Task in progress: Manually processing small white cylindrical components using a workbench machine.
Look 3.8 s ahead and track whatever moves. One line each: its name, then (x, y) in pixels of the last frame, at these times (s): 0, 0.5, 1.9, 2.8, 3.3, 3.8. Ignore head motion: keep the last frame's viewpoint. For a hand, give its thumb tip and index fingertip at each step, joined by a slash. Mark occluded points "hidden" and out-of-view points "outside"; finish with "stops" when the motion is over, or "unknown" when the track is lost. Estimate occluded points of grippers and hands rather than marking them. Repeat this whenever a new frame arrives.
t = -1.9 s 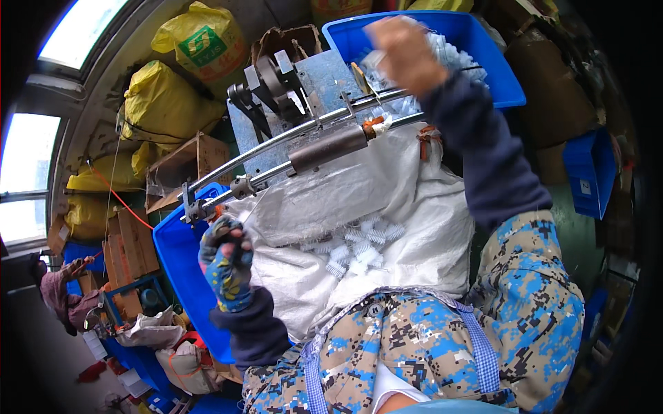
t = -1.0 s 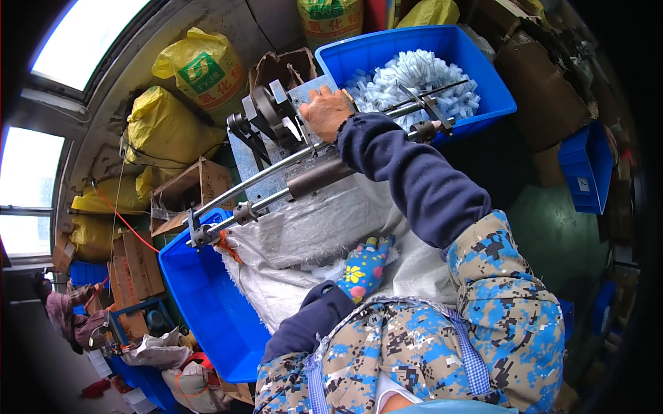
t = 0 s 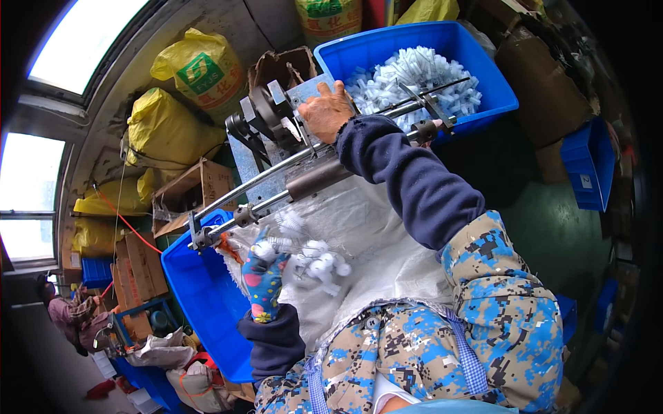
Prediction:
sliding metal carriage with cylindrical grip: (320, 178) (310, 182) (321, 180) (327, 175) (287, 193) (323, 176)
small white bristle brush: (280, 245) (295, 251) (321, 151) (309, 111) (275, 130) (308, 109)
small white bristle brush: (265, 252) (273, 261) (279, 251) (275, 247) (263, 248) (253, 241)
left hand: (285, 256)/(268, 232) (298, 264)/(290, 243) (296, 252)/(296, 242) (284, 254)/(281, 237) (281, 257)/(277, 241) (267, 254)/(268, 239)
right hand: (315, 117)/(310, 116) (320, 134)/(316, 106) (336, 155)/(334, 154) (329, 117)/(324, 99) (302, 139)/(298, 115) (338, 103)/(333, 98)

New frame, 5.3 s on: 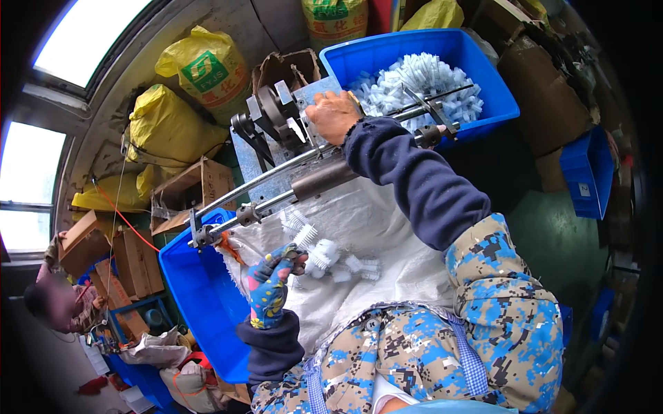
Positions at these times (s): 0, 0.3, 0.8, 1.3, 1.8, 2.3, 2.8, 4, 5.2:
sliding metal carriage with cylindrical grip: (325, 178) (329, 177) (295, 192) (328, 177) stops
small white bristle brush: hidden (313, 112) (285, 130) (335, 83) hidden hidden hidden hidden hidden
small white bristle brush: (305, 237) (290, 239) (308, 230) (246, 232) (333, 168) hidden hidden hidden hidden
left hand: (285, 267)/(290, 251) (278, 269)/(281, 252) (288, 266)/(290, 246) (253, 267)/(248, 256) (337, 247)/(333, 221) (312, 252)/(312, 233) (312, 252)/(311, 231) (272, 249)/(273, 230) (315, 251)/(319, 236)
right hand: (320, 118)/(318, 115) (341, 132)/(338, 103) (315, 138)/(308, 116) (371, 81)/(364, 76) (323, 177)/(314, 178) (322, 120)/(320, 113) (321, 116)/(320, 109) (361, 88)/(356, 86) (322, 119)/(321, 116)

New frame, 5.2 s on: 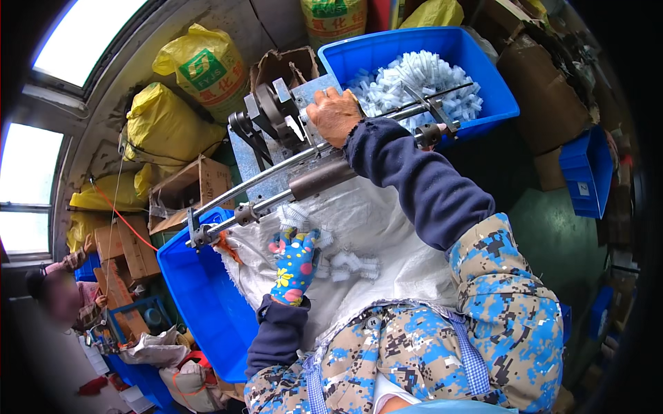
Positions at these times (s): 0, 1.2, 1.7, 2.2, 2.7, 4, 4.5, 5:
sliding metal carriage with cylindrical grip: (324, 177) (324, 177) (324, 177) (324, 177) (324, 177) (327, 177) (296, 189) (331, 172)
small white bristle brush: hidden (313, 111) (353, 128) hidden hidden hidden hidden hidden
small white bristle brush: hidden (250, 249) (262, 245) hidden hidden (310, 111) (284, 127) (342, 74)
small white bristle brush: hidden hidden hidden hidden (303, 252) (298, 237) (307, 235) (245, 228)
left hand: (313, 250)/(317, 235) (263, 258)/(230, 235) (255, 252)/(240, 234) (314, 259)/(311, 249) (278, 261)/(278, 252) (282, 267)/(284, 254) (282, 266)/(284, 251) (253, 260)/(249, 245)
right hand: (319, 118)/(318, 114) (337, 115)/(334, 100) (350, 135)/(345, 109) (321, 115)/(321, 115) (314, 118)/(314, 113) (337, 129)/(335, 100) (310, 139)/(308, 113) (378, 75)/(372, 71)

